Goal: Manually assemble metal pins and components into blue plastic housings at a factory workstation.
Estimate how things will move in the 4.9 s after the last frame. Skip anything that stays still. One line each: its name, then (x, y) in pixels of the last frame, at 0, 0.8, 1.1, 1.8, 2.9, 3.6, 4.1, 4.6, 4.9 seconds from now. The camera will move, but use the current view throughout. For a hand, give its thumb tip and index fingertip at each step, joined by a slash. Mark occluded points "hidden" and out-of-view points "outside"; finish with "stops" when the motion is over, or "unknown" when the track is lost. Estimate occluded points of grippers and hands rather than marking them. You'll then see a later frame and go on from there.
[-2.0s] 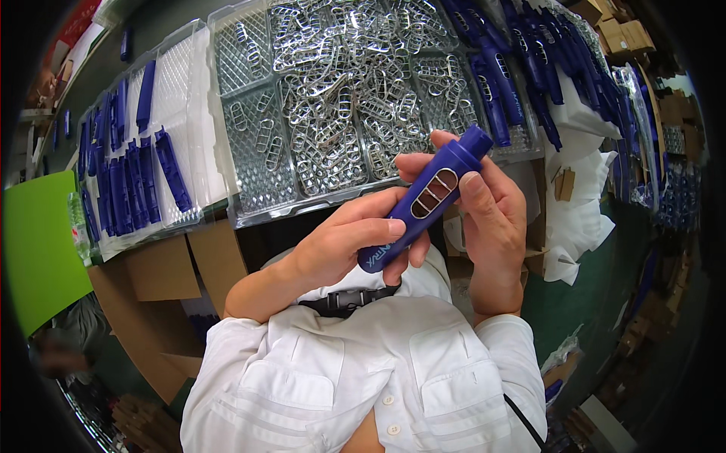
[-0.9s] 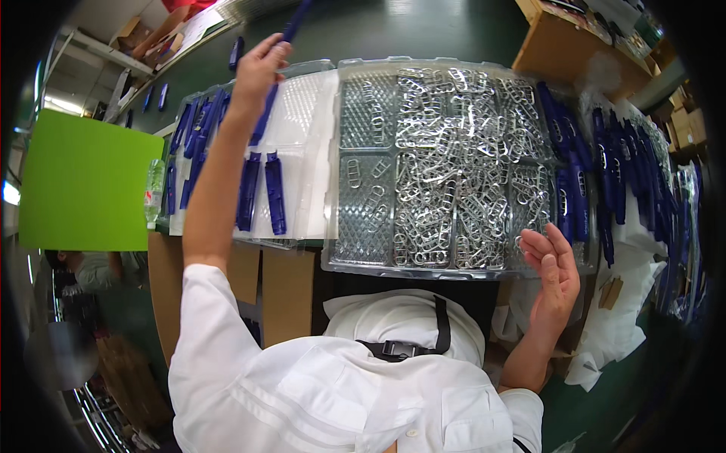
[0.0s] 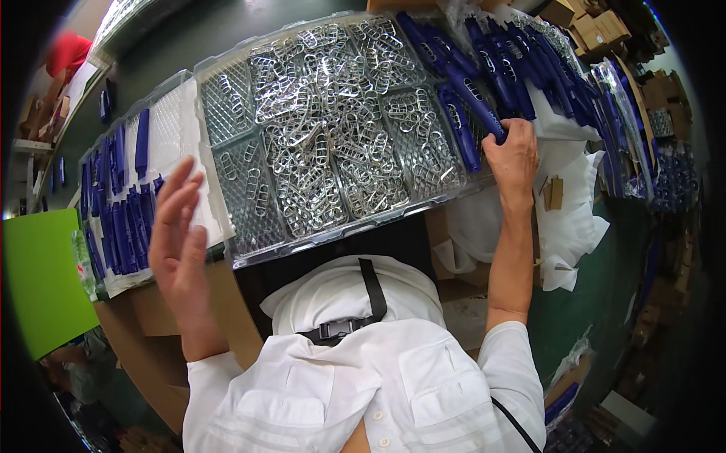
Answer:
blue plastic housing: (474, 102) (371, 207) (366, 210) (344, 223) (367, 259) (367, 288) (339, 292) (315, 259) (326, 238)
silver metal insert: (472, 91) (363, 202) (360, 209) (349, 235) (357, 256) (390, 284) (508, 226) (581, 51) hidden
left hand: (202, 227)/(196, 182) (356, 200)/(361, 156) (361, 212)/(361, 164) (362, 236)/(353, 195) (349, 235)/(362, 194) (328, 259)/(338, 222) (327, 265)/(333, 224) (302, 237)/(318, 197) (326, 221)/(342, 182)
right hand: (497, 134)/(508, 118) (428, 255)/(440, 230) (402, 260)/(418, 215) (363, 237)/(355, 212) (388, 249)/(360, 240) (402, 258)/(376, 265) (513, 216)/(501, 214) (585, 47)/(582, 54) (540, 79)/(542, 63)

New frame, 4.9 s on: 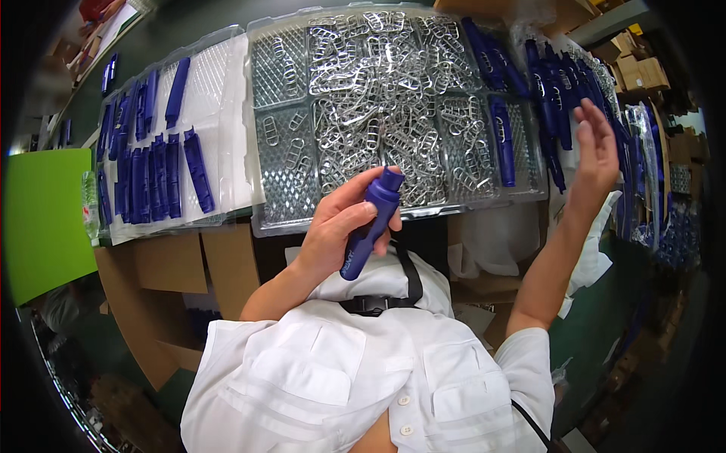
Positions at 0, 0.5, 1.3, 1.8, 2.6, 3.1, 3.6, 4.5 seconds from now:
blue plastic housing: (371, 224) (373, 286) (409, 285) (349, 299) (319, 239) (335, 218) (365, 176) (387, 221)
silver metal insert: hidden hidden hidden hidden hidden hidden (407, 184) (392, 209)
left hand: (370, 206)/(390, 171) (383, 273)/(404, 227) (396, 287)/(417, 262) (351, 291)/(375, 254) (294, 212)/(336, 203) (305, 192)/(349, 192) (384, 197)/(372, 152) (376, 241)/(398, 194)
right hand: (587, 119)/(591, 104) (411, 256)/(404, 217) (413, 241)/(374, 235) (461, 238)/(445, 233) (403, 189)/(410, 182) (419, 160)/(420, 152) (424, 179)/(418, 162) (412, 204)/(411, 190)

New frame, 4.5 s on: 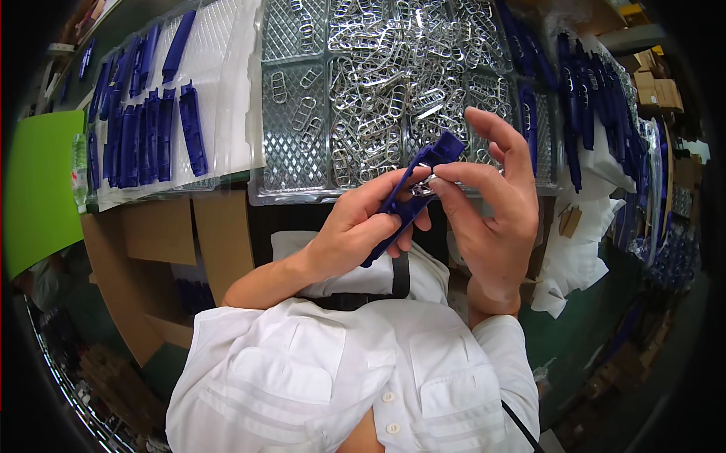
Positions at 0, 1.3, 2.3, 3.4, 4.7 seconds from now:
blue plastic housing: (408, 198) (407, 190) (437, 207) hidden hidden
blue plastic housing: (541, 59) (541, 59) (541, 59) (541, 59) (416, 169)
silver metal insert: (422, 185) (411, 185) (450, 206) hidden hidden
silver metal insert: hidden hidden hidden (547, 47) (421, 157)
left hand: (394, 220)/(423, 169) (406, 192)/(417, 197) (409, 243)/(417, 183) outside (428, 149)/(438, 131)
right hand: (445, 182)/(447, 165) (422, 173)/(431, 153) (460, 201)/(464, 164) (568, 129)/(574, 118) (479, 239)/(455, 215)

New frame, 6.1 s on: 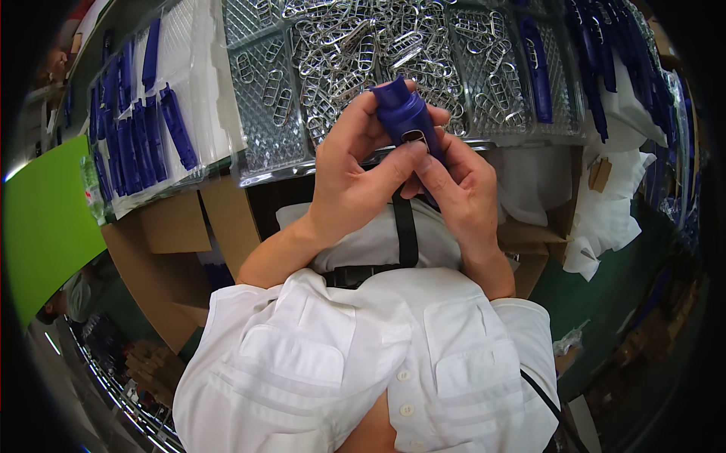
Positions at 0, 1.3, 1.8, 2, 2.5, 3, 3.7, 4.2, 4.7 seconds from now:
blue plastic housing: (411, 130) (329, 187) (373, 228) (367, 227) (364, 183) (356, 157) (367, 153) (404, 99) (410, 148)
silver metal insert: (414, 138) (491, 127) (648, 31) hidden hidden hidden hidden hidden hidden
silver metal insert: hidden hidden hidden hidden hidden hidden (475, 42) (448, 142) (424, 159)
left hand: (414, 147)/(406, 85) (328, 165)/(334, 91) (368, 199)/(405, 181) (351, 198)/(399, 189) (322, 190)/(367, 151) (310, 159)/(363, 127) (319, 150)/(373, 124) (409, 149)/(399, 86) (383, 185)/(409, 123)
right hand: (418, 156)/(408, 138) (536, 128)/(516, 107) unknown

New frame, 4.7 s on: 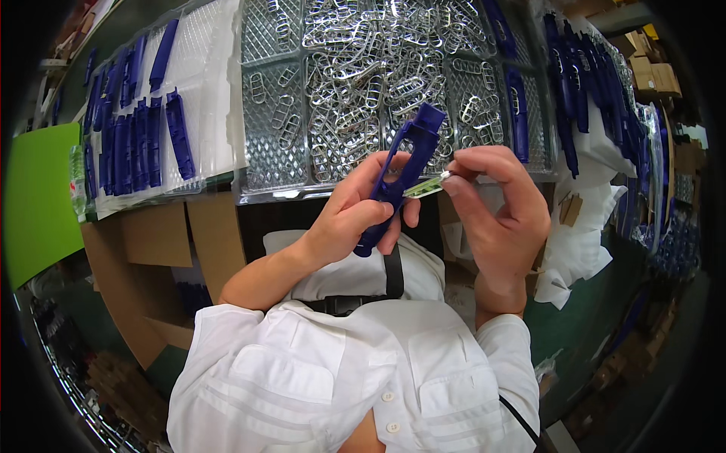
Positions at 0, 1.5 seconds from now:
blue plastic housing: (398, 181) (409, 198)
silver metal insert: (427, 186) (412, 192)
left hand: (383, 209)/(409, 157) (401, 209)/(422, 192)
right hand: (451, 177)/(460, 160) (434, 176)/(443, 174)

